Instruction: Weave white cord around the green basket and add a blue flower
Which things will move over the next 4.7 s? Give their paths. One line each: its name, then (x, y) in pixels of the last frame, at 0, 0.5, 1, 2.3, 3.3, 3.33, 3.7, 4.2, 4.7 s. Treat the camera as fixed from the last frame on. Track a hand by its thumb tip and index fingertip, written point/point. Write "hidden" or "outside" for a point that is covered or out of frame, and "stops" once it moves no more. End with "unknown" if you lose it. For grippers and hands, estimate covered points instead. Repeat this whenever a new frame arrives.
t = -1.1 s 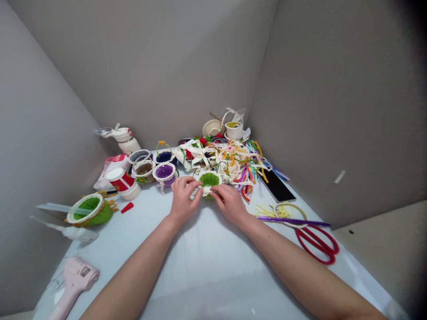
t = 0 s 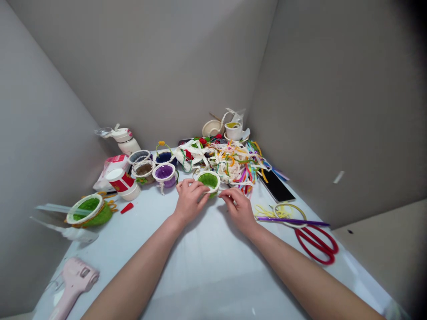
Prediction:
right hand: (224, 196)/(220, 197) (224, 193)/(221, 195) (223, 194)/(220, 195) (219, 196)/(217, 199) (218, 197)/(217, 200) (218, 196)/(217, 200) (216, 195)/(217, 196) (218, 197)/(218, 203) (217, 188)/(214, 187)

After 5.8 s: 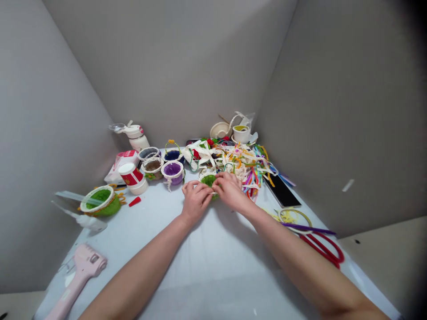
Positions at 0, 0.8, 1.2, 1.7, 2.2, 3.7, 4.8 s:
white cord: (214, 193) (213, 192) (217, 186) (212, 187) (211, 184) (211, 176) (211, 176)
left hand: (212, 193)/(213, 193) (212, 193)/(213, 193) (216, 199)/(218, 199) (213, 194)/(214, 194) (210, 194)/(210, 187) (206, 175)/(209, 177) (205, 175)/(207, 178)
right hand: (214, 185)/(213, 189) (215, 185)/(213, 188) (217, 174)/(215, 177) (207, 171)/(210, 173) (208, 171)/(211, 173) (212, 171)/(214, 174) (213, 169)/(214, 171)

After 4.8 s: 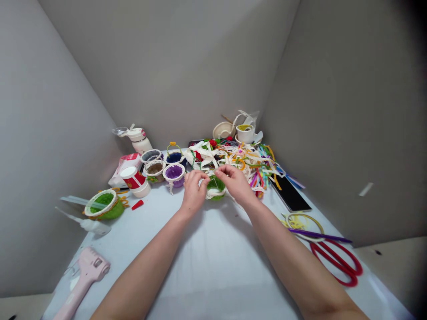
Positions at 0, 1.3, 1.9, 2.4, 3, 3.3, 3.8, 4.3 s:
white cord: (213, 180) (220, 190) stops
left hand: (207, 178)/(209, 181) (217, 195)/(217, 194) (215, 194)/(217, 193) stops
right hand: (215, 172)/(216, 174) (226, 180)/(221, 183) (224, 182)/(221, 189) (223, 184)/(221, 191) (222, 184)/(220, 191) (223, 184)/(221, 192) (221, 186)/(219, 192) (220, 186)/(215, 188)

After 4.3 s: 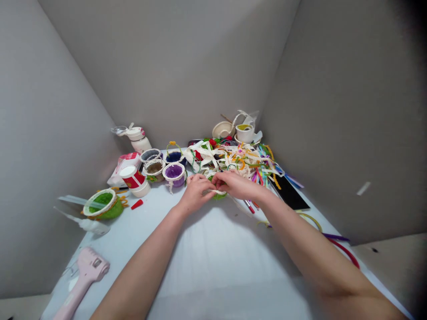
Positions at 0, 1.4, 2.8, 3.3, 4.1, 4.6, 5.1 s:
white cord: (220, 191) (220, 190) (220, 189) (222, 191) (216, 188) (216, 186) (210, 188)
left hand: (215, 191)/(217, 191) (216, 192)/(217, 190) (217, 191)/(217, 191) (220, 192)/(220, 192) (216, 189)/(215, 190) (215, 190)/(215, 190) (201, 188)/(201, 181)
right hand: (220, 185)/(215, 187) (226, 198)/(224, 200) (226, 194)/(224, 196) (223, 191)/(228, 189) (216, 181)/(216, 186) (217, 172)/(216, 177) (220, 179)/(217, 180)

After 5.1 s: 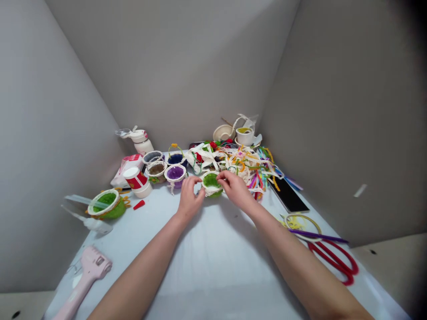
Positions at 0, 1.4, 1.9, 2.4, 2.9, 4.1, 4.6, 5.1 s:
left hand: (201, 189)/(202, 182) (199, 185)/(198, 181) (193, 182)/(192, 179) (197, 179)/(198, 176) (200, 180)/(204, 182) (206, 181)/(207, 183) (208, 181)/(209, 181) (211, 189)/(216, 187)
right hand: (220, 181)/(218, 182) (219, 185)/(216, 187) (219, 185)/(216, 186) (220, 185)/(216, 186) (220, 184)/(218, 185) (221, 189)/(216, 191) (219, 190)/(214, 191) (225, 181)/(223, 183)

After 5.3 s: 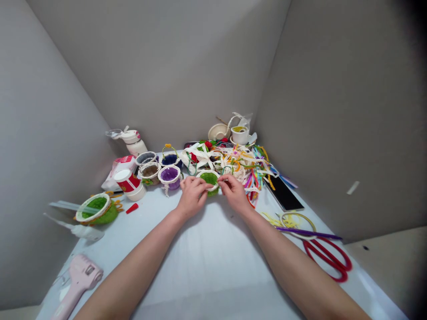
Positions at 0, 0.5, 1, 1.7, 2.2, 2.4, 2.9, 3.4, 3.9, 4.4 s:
left hand: (206, 190)/(213, 188) (214, 190)/(214, 189) (213, 191)/(212, 185) (196, 181)/(193, 175) (199, 179)/(192, 171) (198, 179)/(195, 177) (200, 184)/(203, 182) (208, 192)/(209, 190) (209, 189)/(212, 186) (212, 189)/(213, 189)
right hand: (221, 181)/(218, 182) (218, 183)/(216, 185) (218, 184)/(215, 186) (217, 184)/(215, 187) (217, 185)/(214, 187) (217, 185)/(214, 188) (217, 185)/(214, 187) (218, 184)/(216, 186) (216, 187)/(212, 190) (220, 181)/(219, 181)

